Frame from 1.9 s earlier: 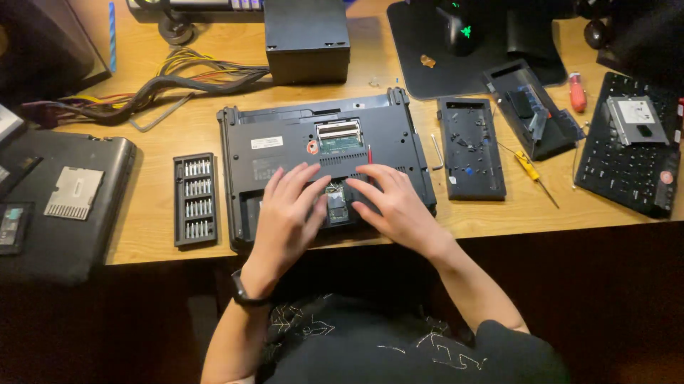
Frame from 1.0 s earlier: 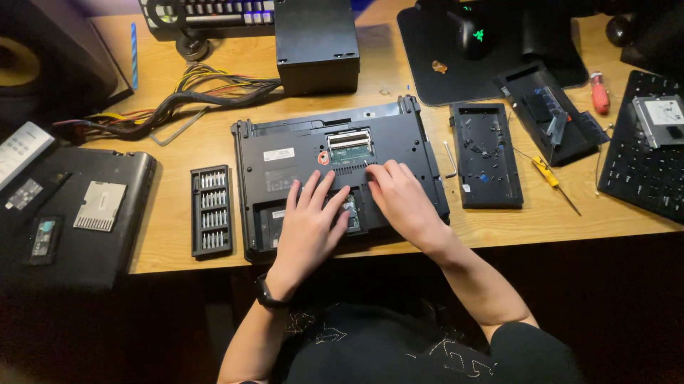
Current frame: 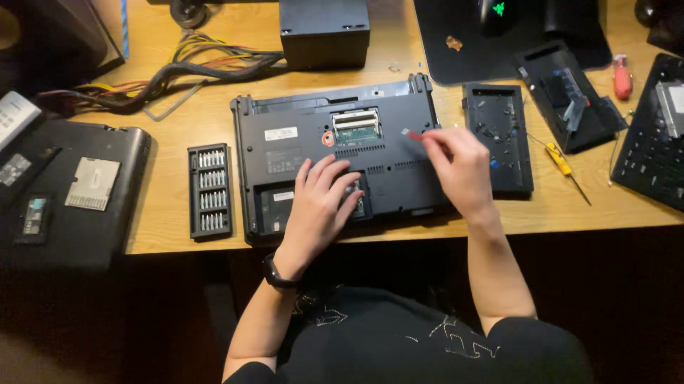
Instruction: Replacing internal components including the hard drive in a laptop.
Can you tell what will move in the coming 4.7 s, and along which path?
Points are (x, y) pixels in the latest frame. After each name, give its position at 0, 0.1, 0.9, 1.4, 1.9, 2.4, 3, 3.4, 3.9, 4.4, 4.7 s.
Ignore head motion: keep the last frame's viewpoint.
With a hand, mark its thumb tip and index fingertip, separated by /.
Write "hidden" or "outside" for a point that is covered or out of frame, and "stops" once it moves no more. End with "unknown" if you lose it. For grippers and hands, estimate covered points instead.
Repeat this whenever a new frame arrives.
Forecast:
red-handled pry tool: (419, 138) (430, 132) (400, 123) (400, 123) (403, 125) (425, 118) (464, 127) stops
silver precision screwdriver: (446, 135) (446, 135) (446, 135) (446, 135) (446, 135) (446, 135) (446, 135) (469, 137) (469, 133) (458, 137) (491, 126)
left hand: (356, 194)/(353, 179) (357, 195)/(355, 172) (357, 202)/(356, 181) (358, 205)/(357, 181) (328, 235)/(330, 211) (322, 234)/(321, 217) (340, 220)/(343, 205) (348, 220)/(354, 205) (350, 221)/(357, 206) (355, 223)/(362, 209) (371, 221)/(379, 206)
right hand: (418, 147)/(418, 140) (430, 136)/(431, 127) (438, 130)/(439, 116) (491, 155)/(491, 150) (424, 145)/(429, 134) (449, 133)/(452, 135) (552, 151)/(546, 144) (458, 183)/(459, 170) (450, 175)/(455, 162) (447, 168)/(457, 168) (460, 169)/(468, 170)

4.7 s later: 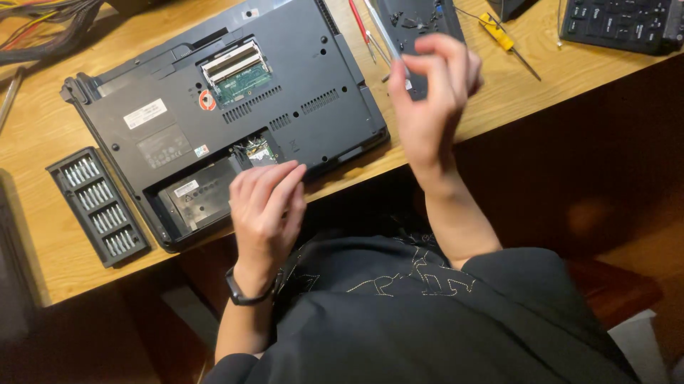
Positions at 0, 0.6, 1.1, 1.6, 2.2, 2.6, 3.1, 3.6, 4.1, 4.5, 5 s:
silver precision screwdriver: (385, 37) (271, 175) (271, 177) (275, 179) (274, 178) (274, 176) (318, 181) (307, 190) (284, 186) (335, 196) (353, 176)
left hand: (297, 182)/(297, 166) (282, 170)/(298, 172) (280, 171)/(295, 173) (284, 175)/(300, 175) (285, 173)/(300, 174) (285, 172)/(300, 173) (322, 179)/(333, 174) (315, 192)/(323, 189) (297, 194)/(298, 187) (252, 218)/(249, 217) (287, 215)/(289, 206)
right hand: (387, 79)/(397, 80) (399, 124)/(401, 113) (404, 116)/(405, 99) (456, 70)/(455, 65) (455, 76)/(454, 72) (426, 76)/(428, 70) (343, 176)/(345, 165) (328, 195)/(323, 190) (322, 210)/(312, 189) (365, 193)/(354, 179) (377, 168)/(368, 159)

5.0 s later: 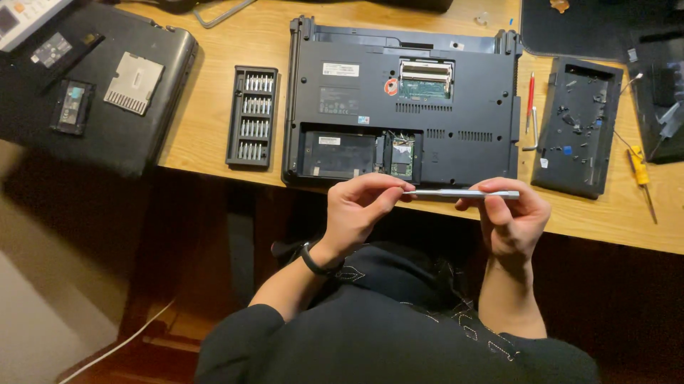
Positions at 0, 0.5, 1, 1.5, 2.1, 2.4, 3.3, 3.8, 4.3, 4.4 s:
silver precision screwdriver: (462, 193) (459, 200) (455, 198) (463, 202) (477, 195) (478, 122) (436, 113) (424, 111) (421, 92) (423, 91)
left hand: (397, 192)/(404, 185) (397, 189)/(404, 184) (397, 190)/(402, 183) (408, 200)/(410, 191) (409, 203)/(410, 183) (402, 176)/(403, 158) (398, 172)/(403, 144) (398, 168)/(402, 142) (421, 96)/(422, 73) (422, 95)/(425, 76)
right hand: (493, 196)/(486, 185) (464, 205)/(462, 195) (465, 203)/(459, 191) (462, 205)/(456, 195) (477, 197)/(471, 188) (468, 121)/(461, 123) (421, 115)/(422, 114) (401, 121)/(415, 115) (397, 117)/(411, 104) (401, 121)/(413, 106)

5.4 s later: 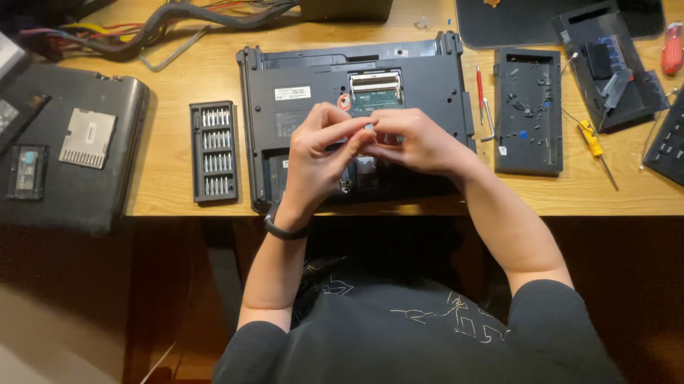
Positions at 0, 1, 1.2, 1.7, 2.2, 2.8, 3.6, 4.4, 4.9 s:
silver precision screwdriver: (369, 128) (369, 132) (371, 135) (461, 107) (479, 115) (469, 106) stops
left hand: (370, 135)/(369, 115) (372, 141)/(372, 119) (372, 143)/(373, 122) (285, 157)/(285, 141) (352, 191)/(348, 168) (356, 176)/(347, 147) (358, 175)/(355, 143) (348, 170)/(345, 148) (353, 198)/(339, 160)
right hand: (365, 152)/(368, 135) (364, 148)/(373, 134) (365, 149)/(373, 136) (452, 120)/(445, 108) (478, 130)/(475, 120) (469, 126)/(469, 120) (490, 120)/(499, 108) (613, 77)/(618, 66) (416, 168)/(413, 139)

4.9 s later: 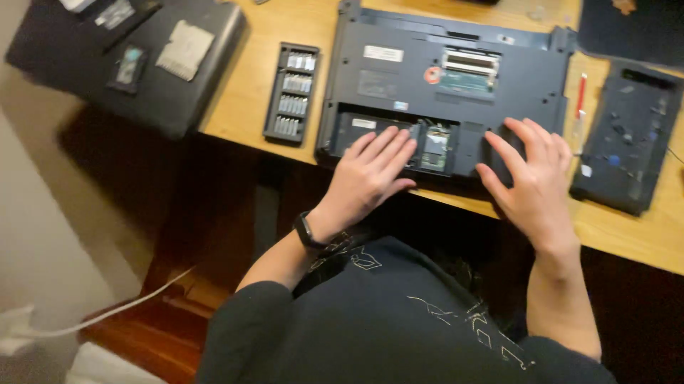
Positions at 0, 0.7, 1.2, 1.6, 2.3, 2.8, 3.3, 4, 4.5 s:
small black compartment cover: (127, 67) (111, 71) (162, 67) (295, 68) (457, 161) (431, 166) (422, 163) (431, 175) (456, 156)
left hand: (407, 180)/(408, 138) (171, 86)/(142, 66) (195, 75)/(140, 51) (271, 77)/(318, 73) (432, 169)/(454, 166) (439, 176)/(447, 166) (430, 172)/(438, 162) (442, 189)/(445, 179) (408, 173)/(415, 153)
right hand: (480, 169)/(488, 138) (472, 172)/(485, 144) (473, 166)/(479, 144) (468, 163)/(473, 138) (463, 173)/(463, 157) (456, 183)/(451, 163) (452, 187)/(448, 160) (424, 213)/(450, 157) (444, 190)/(450, 140)

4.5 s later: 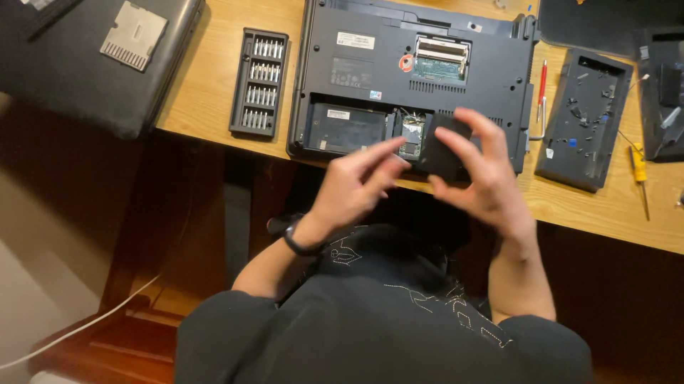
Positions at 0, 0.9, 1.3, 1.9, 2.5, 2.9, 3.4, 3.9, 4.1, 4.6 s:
silver precision screwdriver: (527, 113) (527, 113) (527, 113) (527, 113) (527, 113) (527, 113) (550, 102) (500, 141) (449, 158) (459, 187)
small black compartment cover: (446, 147) (417, 138) (414, 138) (412, 134) (422, 126) stops
left hand: (398, 166)/(404, 145) (373, 144)/(377, 135) (377, 149)/(381, 141) (392, 161)/(401, 127) (411, 168)/(414, 135) (429, 162)/(439, 132) (432, 163)/(445, 134) (440, 158)/(450, 141) (446, 164)/(448, 155) (453, 193)/(451, 185)
right hand: (432, 181)/(440, 131) (416, 169)/(409, 127) (411, 170)/(403, 130) (409, 166)/(403, 125) (530, 128)/(547, 106) (578, 117)/(577, 110) (537, 119)/(547, 116) (499, 158)/(506, 151) (449, 179)/(456, 161) (457, 185)/(456, 177)

